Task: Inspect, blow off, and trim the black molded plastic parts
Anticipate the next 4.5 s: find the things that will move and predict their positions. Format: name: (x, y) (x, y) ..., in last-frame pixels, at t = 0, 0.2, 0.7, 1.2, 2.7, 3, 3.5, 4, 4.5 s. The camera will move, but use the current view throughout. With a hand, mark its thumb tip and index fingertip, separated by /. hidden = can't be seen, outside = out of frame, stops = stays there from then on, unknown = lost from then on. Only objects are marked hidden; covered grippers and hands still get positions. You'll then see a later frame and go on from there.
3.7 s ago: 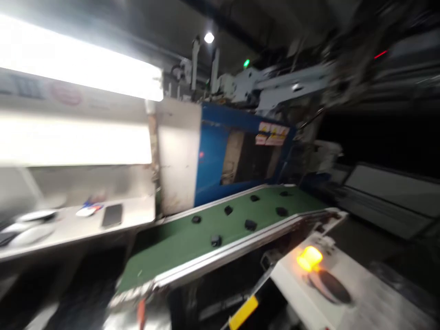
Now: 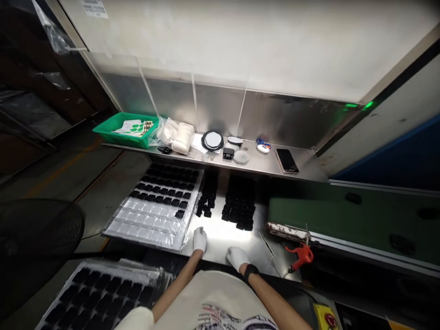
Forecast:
black molded plastic part: (199, 214) (199, 214) (203, 222) (207, 232) hidden hidden (241, 264) stops
black molded plastic part: (208, 214) (208, 214) (208, 223) (225, 240) (271, 277) (273, 281) (286, 278) (290, 284) (285, 292)
left hand: (213, 230)/(209, 231) (209, 219)/(204, 216) unknown

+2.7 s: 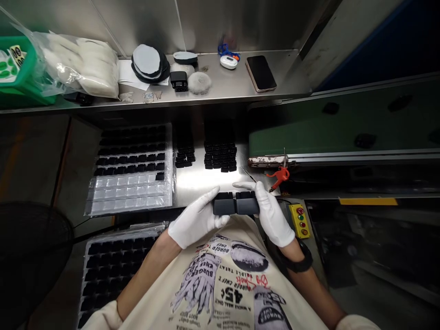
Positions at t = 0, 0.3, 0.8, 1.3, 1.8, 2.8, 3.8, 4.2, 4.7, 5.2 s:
black molded plastic part: hidden hidden (220, 202) (218, 201) (221, 200) (227, 203) (230, 198) (227, 196) (223, 197) (220, 201)
black molded plastic part: (247, 204) (249, 206) (260, 200) (264, 204) (260, 211) (253, 202) (253, 195) (254, 197) (253, 195) (257, 201)
right hand: (257, 183)/(234, 185) (261, 186)/(237, 190) (258, 192)/(249, 192) (267, 179)/(251, 195) (262, 182)/(249, 207) (266, 189)/(242, 203) (260, 177)/(240, 185) (253, 189)/(240, 197) (258, 178)/(239, 186) (252, 197)/(240, 198)

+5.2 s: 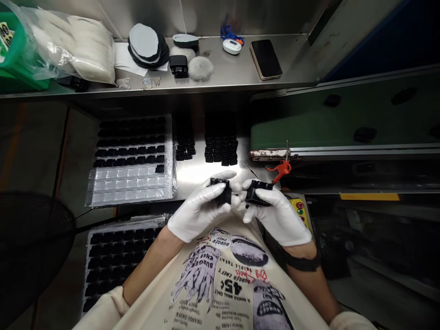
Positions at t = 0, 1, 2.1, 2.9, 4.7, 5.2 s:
black molded plastic part: (221, 192) (230, 200) (213, 177) (213, 179) (225, 221) (226, 224)
black molded plastic part: (258, 192) (270, 200) (235, 178) stops
orange air blow gun: (283, 170) (283, 170) (283, 170) hidden (280, 250) (277, 256)
left hand: (224, 183)/(233, 173) (227, 179)/(244, 183) (218, 180)/(216, 179) (215, 178)/(210, 180) (227, 218)/(223, 222) (228, 221)/(220, 223)
right hand: (255, 187)/(241, 188) (271, 174)/(261, 193) (235, 179)/(237, 178) unknown

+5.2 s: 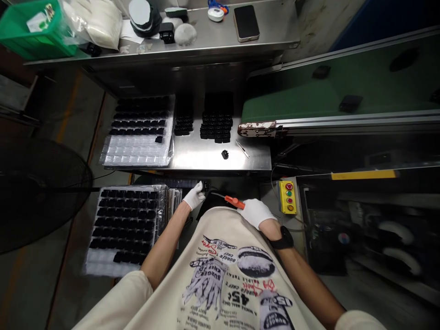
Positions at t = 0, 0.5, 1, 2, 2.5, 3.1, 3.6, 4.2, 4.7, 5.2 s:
black molded plastic part: (206, 187) (208, 189) (207, 190) (208, 190) (202, 196) (205, 201) (206, 194) (207, 194) (205, 183) (194, 196)
orange air blow gun: (234, 203) (235, 202) (237, 205) (236, 206) (237, 210) (236, 211) (235, 209) (240, 207) (283, 139) (266, 144)
left hand: (207, 184)/(201, 186) (209, 188)/(202, 191) (211, 187)/(205, 191) (210, 185)/(205, 190) (206, 192)/(203, 195) (207, 195)/(204, 196) (205, 186)/(203, 195) (206, 187)/(202, 191) (213, 184)/(208, 184) (211, 185)/(210, 197)
right hand: (238, 210)/(242, 213) (239, 210)/(243, 212) (242, 211)/(245, 213) (242, 211)/(245, 213) (240, 214)/(245, 217) (241, 217)/(245, 219) (241, 215)/(243, 216) (243, 212)/(247, 214) (268, 148)/(266, 151) unknown

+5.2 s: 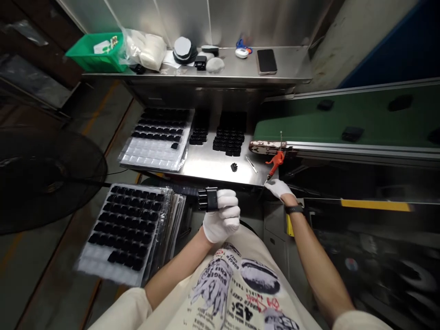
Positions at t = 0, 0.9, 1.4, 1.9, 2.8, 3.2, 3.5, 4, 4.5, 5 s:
black molded plastic part: (208, 199) (260, 214) (226, 197) (252, 189) (269, 228) (269, 236) (268, 238) (263, 230) (257, 217) (256, 214)
left hand: (226, 190)/(222, 202) (261, 219)/(255, 210) (244, 197)/(230, 204) (248, 185)/(245, 190) (254, 192)/(254, 210) (254, 197)/(256, 215) (254, 197)/(255, 217) (253, 191)/(253, 212) (242, 183)/(246, 199) (241, 179)/(245, 197)

